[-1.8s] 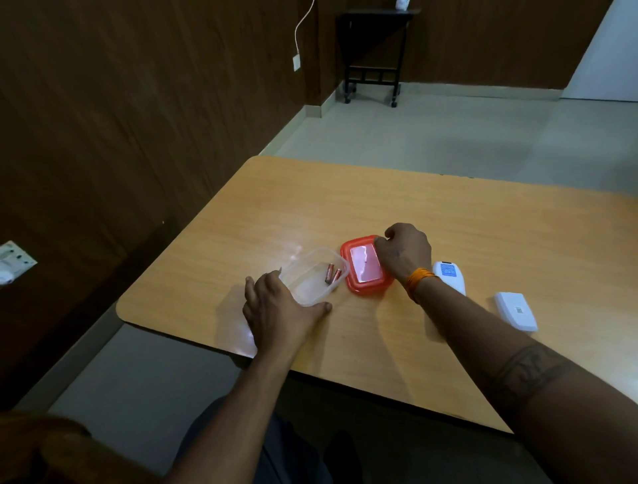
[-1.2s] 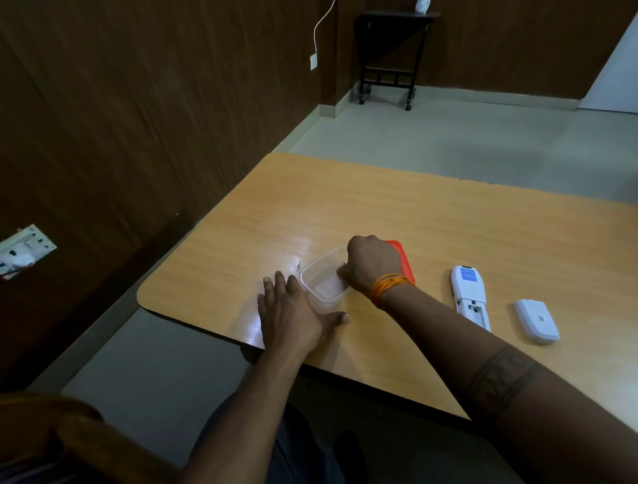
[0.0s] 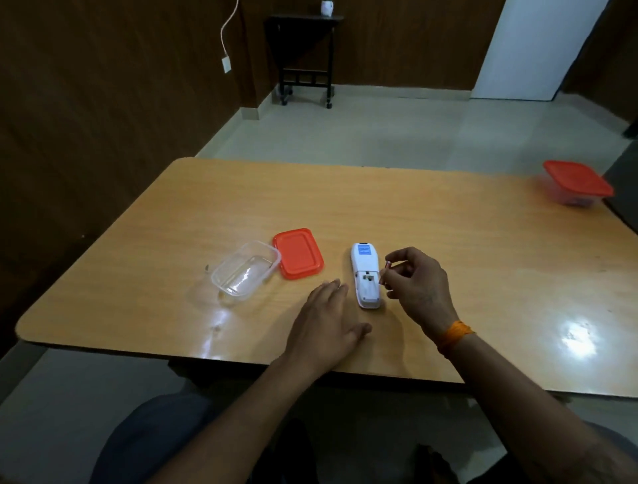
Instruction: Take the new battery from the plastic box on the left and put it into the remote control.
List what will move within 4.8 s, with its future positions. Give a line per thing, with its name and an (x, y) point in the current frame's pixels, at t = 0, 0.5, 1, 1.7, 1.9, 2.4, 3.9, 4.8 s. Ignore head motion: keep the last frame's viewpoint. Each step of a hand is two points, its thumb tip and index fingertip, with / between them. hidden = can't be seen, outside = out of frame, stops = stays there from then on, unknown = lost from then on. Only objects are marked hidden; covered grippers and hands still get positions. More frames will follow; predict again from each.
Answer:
small red battery: (386, 271) (377, 277) (369, 283) stops
left hand: (370, 318)/(346, 273) (379, 299)/(360, 259) (374, 299)/(360, 261) (373, 310)/(352, 262) (343, 322)/(325, 279) (256, 349)/(235, 304) (249, 299)/(212, 271) (241, 314)/(207, 299)
right hand: (385, 270)/(387, 261) (378, 281)/(382, 284) (373, 289)/(379, 292) (373, 276)/(380, 285) (376, 274)/(379, 280) (281, 264)/(282, 262) (271, 279)/(264, 273) (259, 263)/(263, 269)

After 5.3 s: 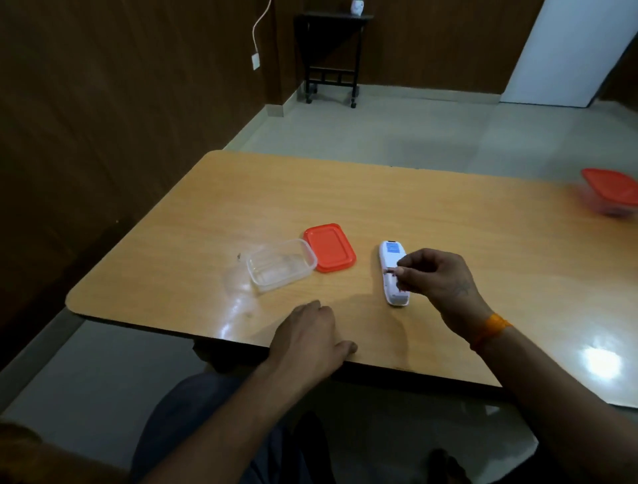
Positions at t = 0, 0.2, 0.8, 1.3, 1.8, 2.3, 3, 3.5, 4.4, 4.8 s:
small red battery: (391, 270) (413, 264) (397, 277) (397, 279) (396, 282) (396, 282) hidden hidden hidden hidden
white remote control: (394, 272) (394, 272) (394, 269) (393, 267) (396, 270) (394, 272) (394, 268) (392, 266) (425, 265) (425, 266)
white battery cover: (451, 273) (451, 273) (451, 273) (451, 273) (446, 273) (420, 274) (397, 283) (396, 282) hidden hidden
left hand: (356, 341)/(328, 328) (382, 328)/(353, 297) (405, 301)/(380, 272) (396, 296)/(381, 271) (398, 276)/(386, 262) (361, 278)/(382, 253) (361, 279)/(384, 255) (361, 279)/(382, 254) (365, 287)/(382, 266) (371, 295)/(375, 272)
right hand: (397, 273)/(399, 270) (417, 264)/(417, 255) (400, 273)/(402, 268) (395, 276)/(395, 279) (438, 266)/(448, 260) (408, 276)/(422, 264) (386, 288)/(399, 283) (387, 286)/(406, 273) (419, 273)/(443, 273) (415, 270)/(444, 269)

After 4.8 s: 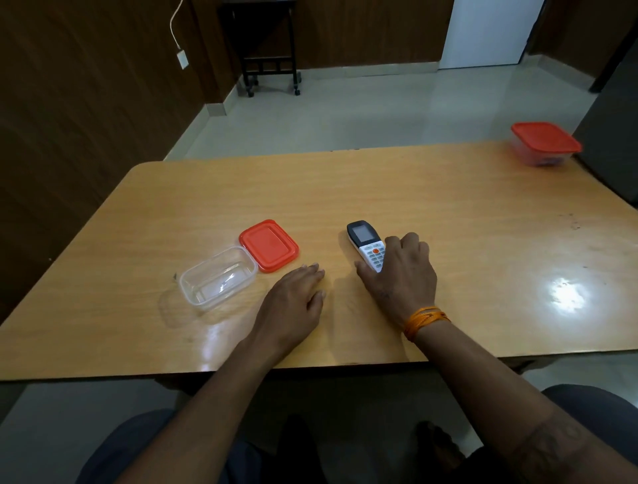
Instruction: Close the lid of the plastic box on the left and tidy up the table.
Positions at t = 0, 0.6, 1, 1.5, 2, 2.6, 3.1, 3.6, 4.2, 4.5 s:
clear plastic box: (218, 277) (218, 277) (218, 277) (218, 277) (224, 289) (223, 279) (227, 279) (225, 288) (139, 301) (55, 321)
red plastic lid: (268, 245) (264, 239) (262, 227) (204, 252) (207, 275) (210, 256) (216, 269) (215, 278) (130, 291) (46, 312)
left hand: (319, 292)/(321, 267) (297, 273)/(271, 249) (258, 231)/(233, 210) (171, 249)/(165, 244) (160, 271)/(168, 273) (170, 262)/(175, 275) (176, 238)/(196, 265) (179, 237)/(204, 275) (89, 296)/(91, 306) (4, 326)/(0, 327)
right hand: (360, 258)/(389, 251) (276, 243)/(294, 244) (289, 229)/(292, 219) (242, 234)/(235, 234) (228, 251)/(232, 244) (223, 229)/(234, 251) (229, 238)/(224, 258) (219, 231)/(231, 271) (140, 264)/(154, 276) (63, 314)/(57, 314)

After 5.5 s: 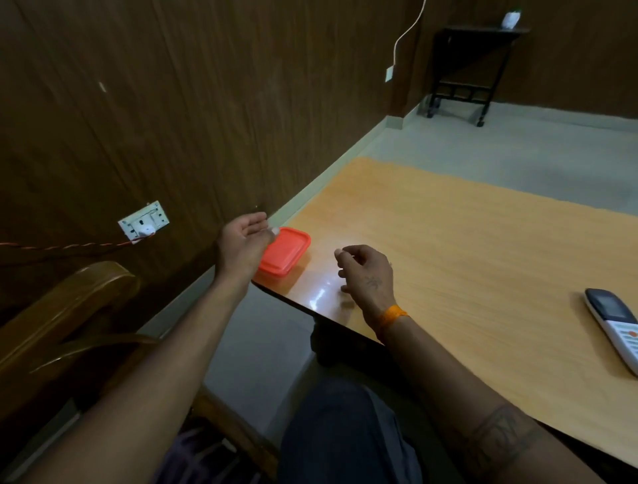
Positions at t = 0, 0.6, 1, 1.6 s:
white remote control: (618, 328) (618, 328) (618, 328) (587, 294)
left hand: (276, 230)/(263, 214) (525, 290)/(522, 284) (615, 332)/(592, 323) (577, 295)/(576, 288)
right hand: (338, 247)/(340, 252) (592, 308)/(583, 311) outside (620, 298)/(603, 302)

